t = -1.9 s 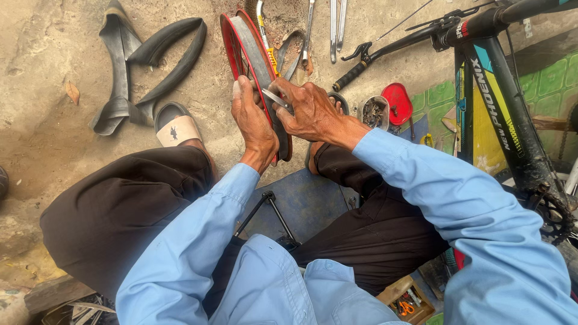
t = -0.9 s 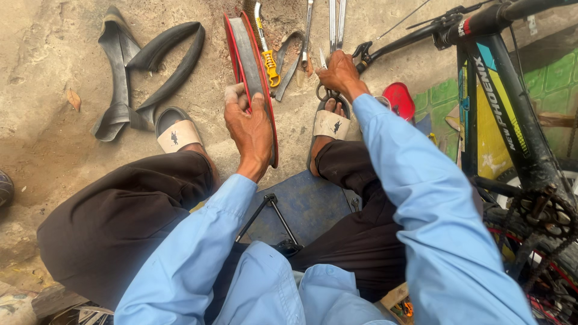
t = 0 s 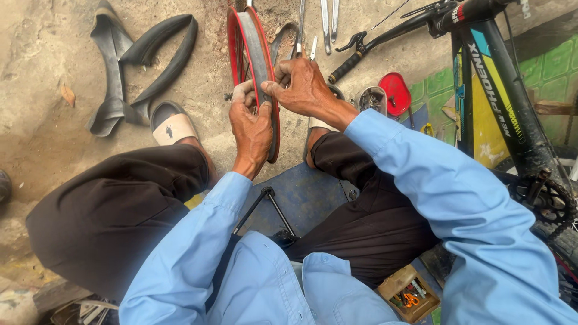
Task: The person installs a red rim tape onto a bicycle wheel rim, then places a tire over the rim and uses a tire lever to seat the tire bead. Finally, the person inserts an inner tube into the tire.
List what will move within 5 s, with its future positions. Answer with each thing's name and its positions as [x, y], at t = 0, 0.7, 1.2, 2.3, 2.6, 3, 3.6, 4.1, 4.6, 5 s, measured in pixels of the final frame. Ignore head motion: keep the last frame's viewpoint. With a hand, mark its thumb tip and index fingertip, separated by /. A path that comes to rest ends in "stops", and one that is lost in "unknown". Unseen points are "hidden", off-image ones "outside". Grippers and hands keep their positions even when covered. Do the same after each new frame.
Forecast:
red bicycle wheel rim with grey rubber strip: [254, 79] [246, 81] [241, 81] [245, 83] [246, 84] [245, 85] [246, 83] [237, 76] [239, 79] [247, 72]
left hand: [268, 101]/[259, 82] [267, 104]/[252, 83] [268, 106]/[249, 85] [260, 114]/[248, 83] [260, 113]/[248, 83] [263, 107]/[246, 84] [259, 109]/[240, 86] [240, 94]/[245, 86] [228, 83]/[229, 67] [253, 100]/[252, 93]
right hand: [266, 83]/[277, 88] [266, 94]/[268, 86] [266, 94]/[264, 83] [261, 97]/[266, 87] [264, 94]/[266, 87] [262, 95]/[263, 84] [257, 83]/[263, 82] [260, 109]/[262, 111] [258, 87]/[261, 92] [263, 64]/[268, 58]

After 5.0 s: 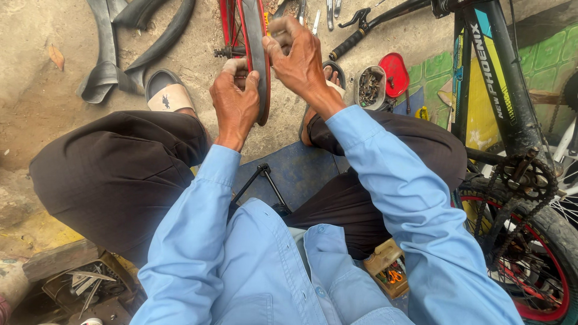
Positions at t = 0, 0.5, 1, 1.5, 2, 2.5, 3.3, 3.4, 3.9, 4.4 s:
red bicycle wheel rim with grey rubber strip: [250, 42] [240, 40] [240, 39] [245, 41] [239, 42] [237, 43] [236, 31] [232, 29] [202, 29] [194, 28]
left hand: [255, 72]/[254, 64] [251, 71]/[248, 48] [251, 62]/[254, 50] [249, 58]/[252, 58] [248, 65]/[243, 60] [233, 46]/[233, 43] [248, 60]/[237, 52] [248, 64]/[233, 54] [222, 52]/[216, 46] [215, 47]/[205, 40]
right hand: [268, 33]/[273, 28] [259, 60]/[262, 60] [262, 67]/[268, 63] [258, 77]/[267, 70] [254, 99]/[262, 84] [268, 66]/[270, 73] [261, 58]/[261, 51] [260, 56]/[261, 50] [259, 77]/[258, 72] [255, 77]/[251, 59]

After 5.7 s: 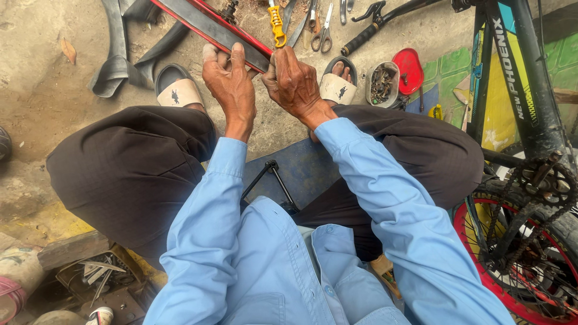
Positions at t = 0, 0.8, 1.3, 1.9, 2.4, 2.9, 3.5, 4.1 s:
red bicycle wheel rim with grey rubber strip: [217, 27] [230, 48] [239, 45] [230, 40] [233, 39] [229, 37] [235, 40] [238, 44]
left hand: [238, 45]/[231, 40] [218, 37]/[219, 49] [260, 63]/[243, 49] [253, 62]/[234, 52] [257, 63]/[237, 51] [259, 63]/[237, 52] [251, 58]/[234, 46] [238, 44]/[218, 37]
right hand: [269, 67]/[277, 62] [283, 73]/[278, 75] [273, 69]/[271, 53] [280, 93]/[276, 69] [275, 79]/[280, 77] [278, 75]/[284, 68] [279, 81]/[284, 79] [276, 72]/[278, 66]

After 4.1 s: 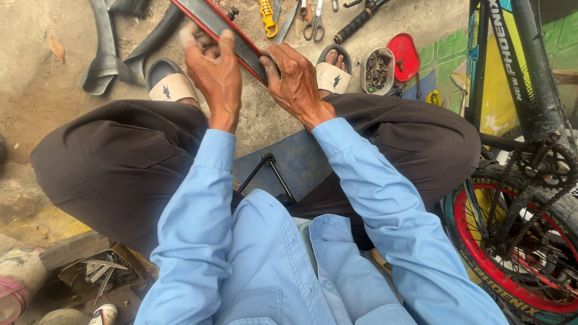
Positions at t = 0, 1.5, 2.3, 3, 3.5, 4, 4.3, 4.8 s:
red bicycle wheel rim with grey rubber strip: [226, 32] [204, 20] [213, 33] [231, 31] [229, 33] [228, 34] [229, 32] [231, 30]
left hand: [227, 33]/[206, 27] [249, 52]/[235, 45] [203, 25]/[199, 11] [239, 39]/[241, 45] [238, 40]/[242, 48] [214, 25]/[224, 37] [231, 35]/[228, 32] [230, 33]/[227, 29]
right hand: [265, 60]/[267, 53] [263, 62]/[267, 55] [263, 57]/[262, 48] [272, 74]/[275, 55] [272, 69]/[273, 51] [272, 72]/[275, 60] [274, 70]/[273, 54] [268, 72]/[273, 49]

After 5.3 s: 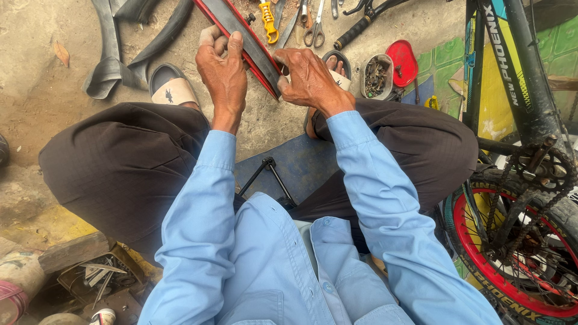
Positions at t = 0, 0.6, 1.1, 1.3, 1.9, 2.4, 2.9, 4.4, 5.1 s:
left hand: [235, 34]/[232, 30] [223, 23]/[221, 18] [257, 42]/[250, 44] [258, 53]/[251, 53] [247, 39]/[242, 41] [237, 30]/[238, 31] [234, 26]/[237, 32] [259, 47]/[259, 59] [239, 33]/[244, 50]
right hand: [283, 79]/[277, 54] [275, 77]/[274, 61] [271, 65]/[274, 53] [266, 61]/[270, 52] [265, 71]/[273, 48] [267, 75]/[273, 51] [269, 73]/[272, 50] [268, 56]/[266, 46] [266, 75]/[269, 51]

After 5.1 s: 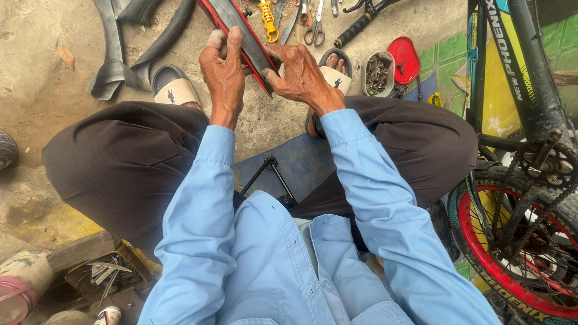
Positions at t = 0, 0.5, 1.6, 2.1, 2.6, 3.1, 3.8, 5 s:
red bicycle wheel rim with grey rubber strip: [238, 32] [244, 33] [237, 34] [241, 32] [238, 33] [242, 25] [233, 22] [254, 29]
left hand: [236, 29]/[242, 47] [255, 44]/[242, 40] [229, 30]/[229, 24] [246, 41]/[228, 22] [233, 32]/[220, 15] [248, 43]/[245, 44] [244, 39]/[235, 34] [264, 66]/[256, 57]
right hand: [265, 72]/[267, 48] [262, 55]/[260, 44] [258, 77]/[264, 56] [259, 56]/[264, 50] [258, 63]/[268, 64] [263, 44]/[263, 40] [258, 57]/[261, 48] [267, 32]/[283, 54]

